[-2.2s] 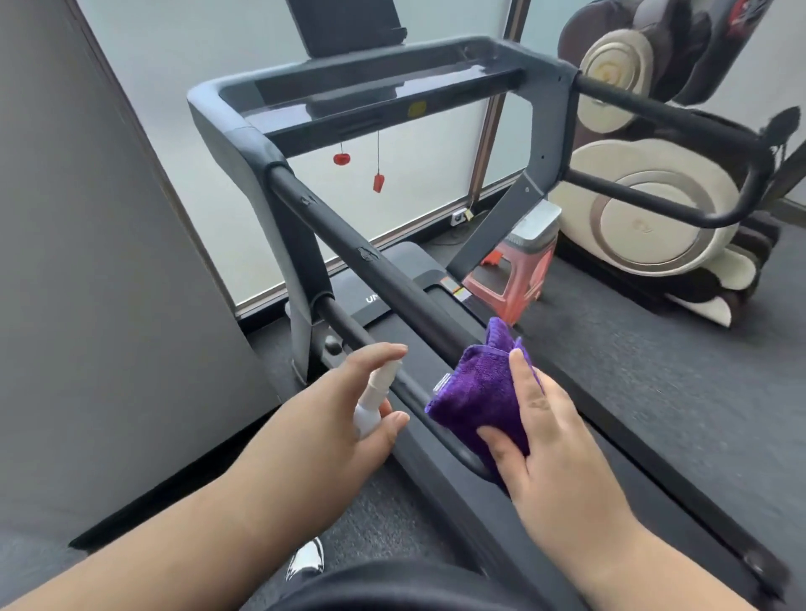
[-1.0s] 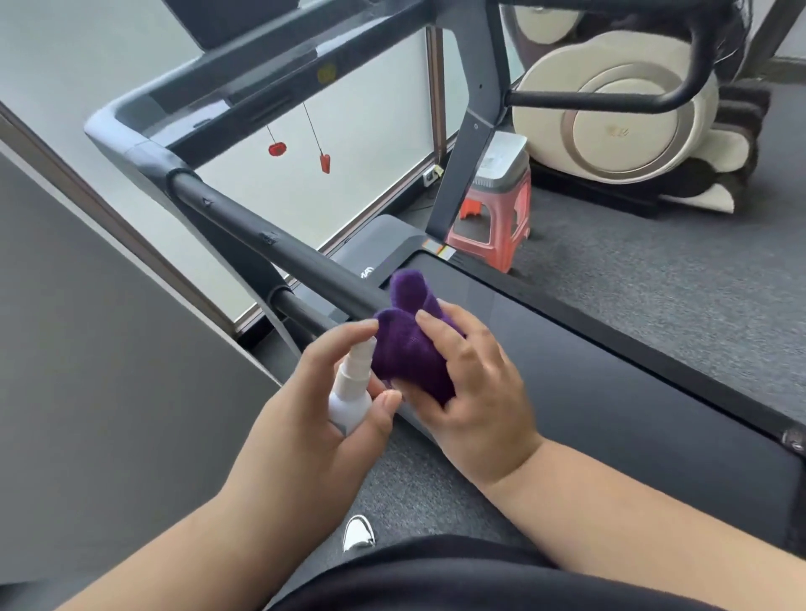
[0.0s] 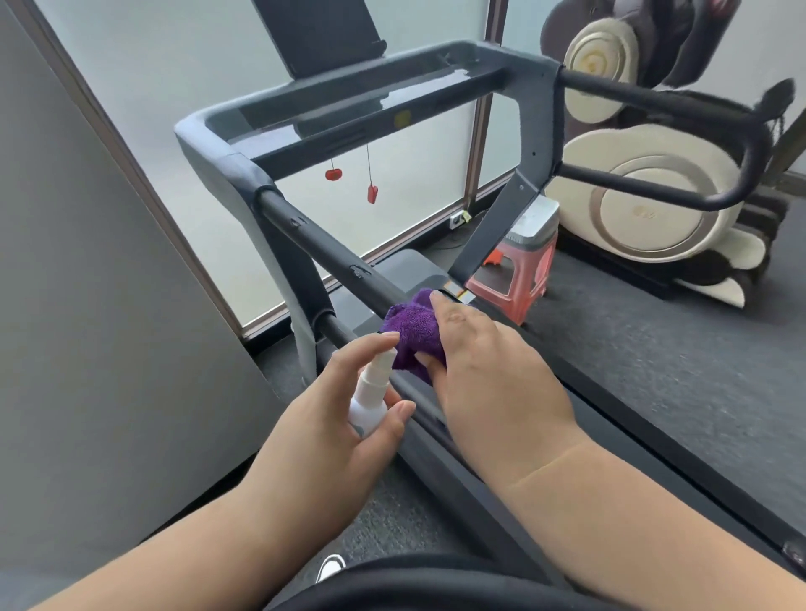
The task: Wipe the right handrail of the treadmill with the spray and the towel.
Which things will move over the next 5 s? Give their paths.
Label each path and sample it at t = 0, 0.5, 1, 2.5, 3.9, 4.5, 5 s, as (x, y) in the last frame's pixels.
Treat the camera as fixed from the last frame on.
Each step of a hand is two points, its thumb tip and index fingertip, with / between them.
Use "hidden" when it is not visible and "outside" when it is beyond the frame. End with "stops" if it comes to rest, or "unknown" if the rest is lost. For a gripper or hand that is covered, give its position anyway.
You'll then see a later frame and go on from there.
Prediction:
small white spray bottle: (369, 407) (245, 324) (189, 300) (166, 270) (176, 292) (241, 361) (352, 467)
purple towel: (416, 330) (323, 266) (264, 224) (274, 215) (272, 217) (328, 270) (426, 345)
left hand: (409, 420)/(397, 345) (274, 332)/(272, 277) (213, 306)/(217, 258) (194, 277)/(185, 226) (205, 297)/(197, 245) (276, 369)/(271, 302) (400, 476)/(395, 401)
right hand: (421, 352)/(434, 287) (324, 280)/(336, 220) (273, 233)/(278, 181) (265, 217)/(299, 207) (272, 224)/(290, 211) (333, 274)/(348, 261) (424, 356)/(442, 320)

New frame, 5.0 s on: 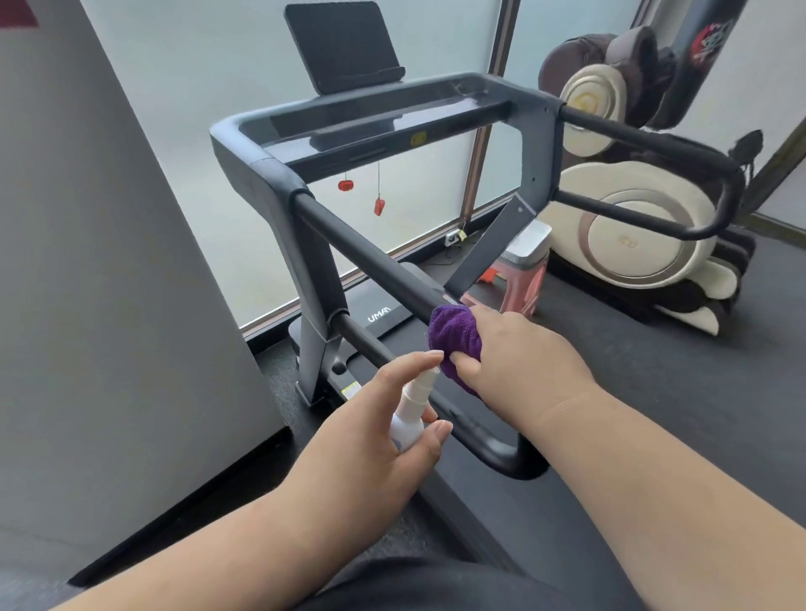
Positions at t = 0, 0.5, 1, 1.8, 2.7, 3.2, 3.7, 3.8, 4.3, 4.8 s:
small white spray bottle: (407, 423) (459, 494) (472, 513) (477, 521) (464, 479) (378, 405) (300, 398) (296, 389) (307, 372) (374, 348)
purple towel: (453, 335) (526, 407) (531, 384) (535, 454) (580, 486) (415, 405) (351, 354) (350, 354) (371, 362) (396, 372)
left hand: (446, 434)/(448, 368) (497, 508)/(498, 431) (517, 529)/(514, 448) (520, 540)/(522, 458) (494, 501)/(492, 413) (406, 420)/(411, 389) (351, 357)/(369, 355) (348, 355)/(362, 347) (353, 340)/(364, 336) (392, 351)/(380, 350)
right hand: (453, 344)/(468, 314) (510, 409)/(539, 366) (530, 389)/(541, 346) (529, 452)/(554, 415) (562, 497)/(597, 455) (385, 413)/(402, 369) (346, 367)/(381, 313) (344, 353)/(416, 323) (401, 350)/(411, 345) (402, 367)/(427, 338)

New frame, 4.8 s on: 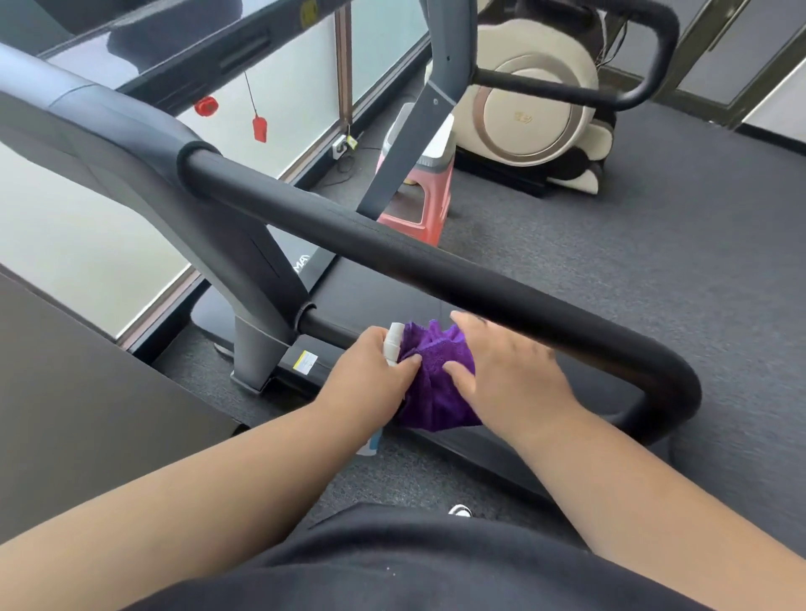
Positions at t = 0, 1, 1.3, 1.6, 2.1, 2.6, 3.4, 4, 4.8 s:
small white spray bottle: (392, 353) (304, 413) (279, 425) (265, 431) (260, 406) (288, 406) (327, 443) (512, 484) (486, 477)
purple towel: (435, 375) (340, 344) (356, 348) (303, 329) (324, 335) (343, 341) (342, 343) (507, 398) (448, 372)
left hand: (418, 351)/(398, 353) (338, 408)/(316, 363) (316, 417)/(295, 375) (300, 421)/(278, 382) (296, 399)/(272, 359) (321, 400)/(304, 359) (365, 443)/(350, 396) (546, 495)/(541, 438) (517, 482)/(512, 429)
right hand: (442, 368)/(455, 320) (346, 356)/(340, 303) (355, 358)/(368, 309) (298, 337)/(326, 311) (319, 351)/(345, 322) (341, 363)/(365, 331) (340, 354)/(361, 326) (508, 428)/(506, 360) (476, 388)/(455, 346)

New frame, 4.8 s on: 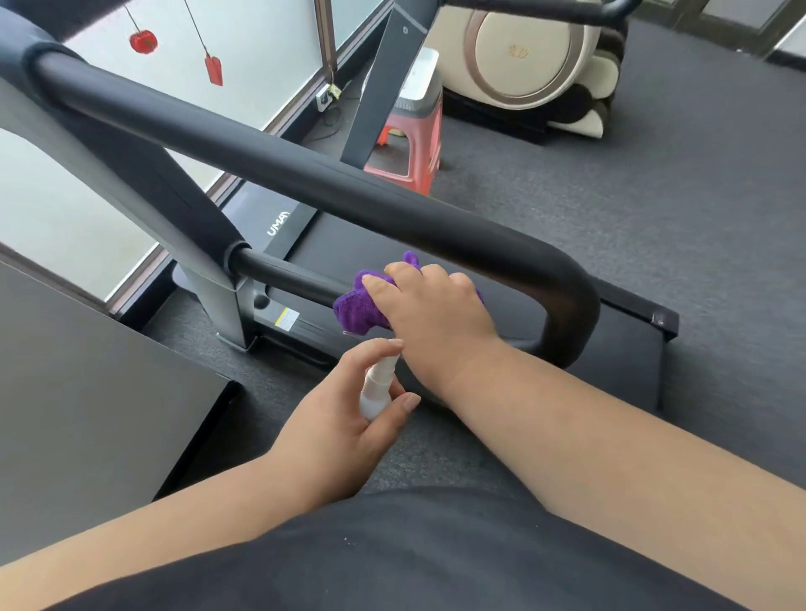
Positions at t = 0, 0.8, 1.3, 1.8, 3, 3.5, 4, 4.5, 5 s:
small white spray bottle: (375, 396) (308, 399) (161, 375) (165, 335) (312, 351) (323, 345) (254, 351) (159, 372) (150, 314)
purple towel: (368, 302) (351, 304) (233, 269) (279, 279) (402, 307) (446, 322) (389, 290) (290, 254) (269, 257)
left hand: (412, 402)/(402, 347) (349, 398)/(329, 344) (208, 374)/(181, 320) (203, 336)/(190, 283) (346, 371)/(347, 311) (357, 367)/(359, 307) (291, 367)/(287, 312) (204, 379)/(189, 322) (192, 318)/(171, 267)
right hand: (397, 318)/(375, 276) (357, 327)/(360, 274) (258, 276)/(239, 220) (276, 303)/(295, 255) (410, 349)/(410, 289) (459, 371)/(449, 320) (377, 329)/(367, 277) (272, 289)/(254, 248) (240, 317)/(217, 303)

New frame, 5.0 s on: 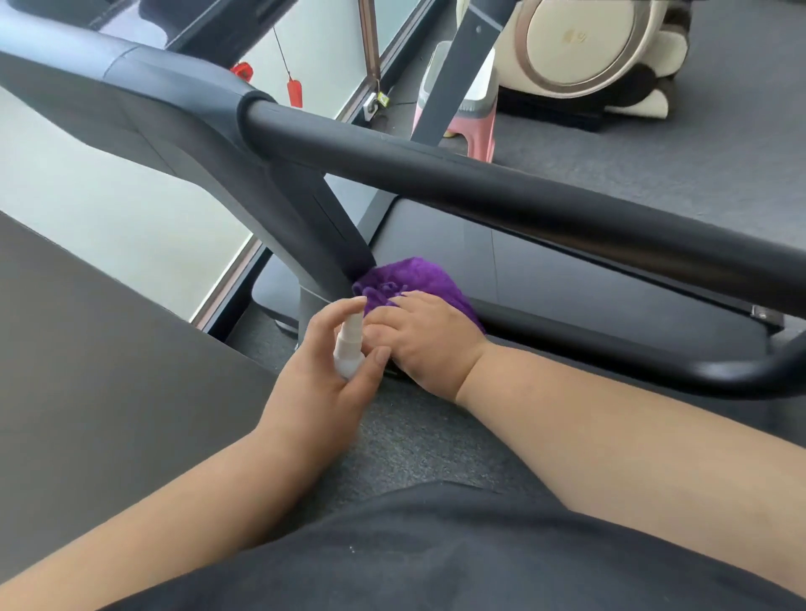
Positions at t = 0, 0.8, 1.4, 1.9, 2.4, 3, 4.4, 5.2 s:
small white spray bottle: (349, 357) (438, 309) (572, 342) (507, 407) (473, 411) (488, 390) (343, 368) (360, 396)
purple towel: (413, 282) (468, 440) (585, 462) (607, 340) (554, 336) (580, 342) (403, 301) (406, 302)
left hand: (386, 357)/(366, 306) (459, 315)/(451, 277) (593, 351)/(589, 314) (535, 407)/(523, 365) (501, 412)/(489, 369) (517, 394)/(507, 350) (370, 362)/(353, 324) (385, 388)/(369, 350)
right hand: (389, 345)/(365, 333) (483, 468)/(455, 432) (607, 489)/(563, 447) (600, 360)/(616, 308) (558, 382)/(563, 311) (576, 380)/(588, 311) (405, 312)/(413, 266) (411, 282)/(418, 294)

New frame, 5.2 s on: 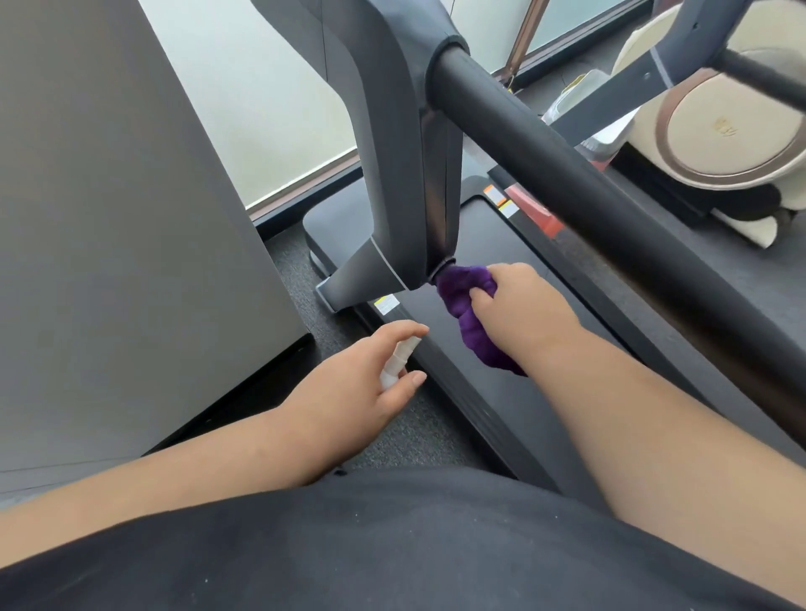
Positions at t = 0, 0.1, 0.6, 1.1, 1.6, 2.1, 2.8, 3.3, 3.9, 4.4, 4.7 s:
small white spray bottle: (393, 370) (397, 371) (385, 362) (375, 350) (483, 381) (579, 433) (541, 434) (403, 370) (422, 345) (602, 471) (655, 547)
purple towel: (469, 305) (478, 319) (442, 288) (435, 280) (530, 340) (740, 460) (672, 418) (541, 305) (516, 279) (637, 399) (677, 439)
left hand: (419, 375)/(423, 334) (422, 379)/(426, 335) (412, 370)/(416, 327) (401, 360)/(406, 317) (503, 404)/(531, 366) (594, 462)/(634, 430) (560, 462)/(583, 412) (415, 393)/(453, 348) (432, 367)/(470, 323) (616, 495)/(651, 449) (670, 567)/(707, 522)
right hand: (484, 288)/(483, 303) (496, 306)/(498, 322) (444, 284)/(462, 281) (435, 283)/(460, 267) (524, 376)/(541, 327) (699, 501)/(687, 465) (642, 483)/(640, 415) (511, 347)/(508, 301) (480, 335)/(483, 287) (607, 468)/(614, 405) (649, 505)/(642, 440)

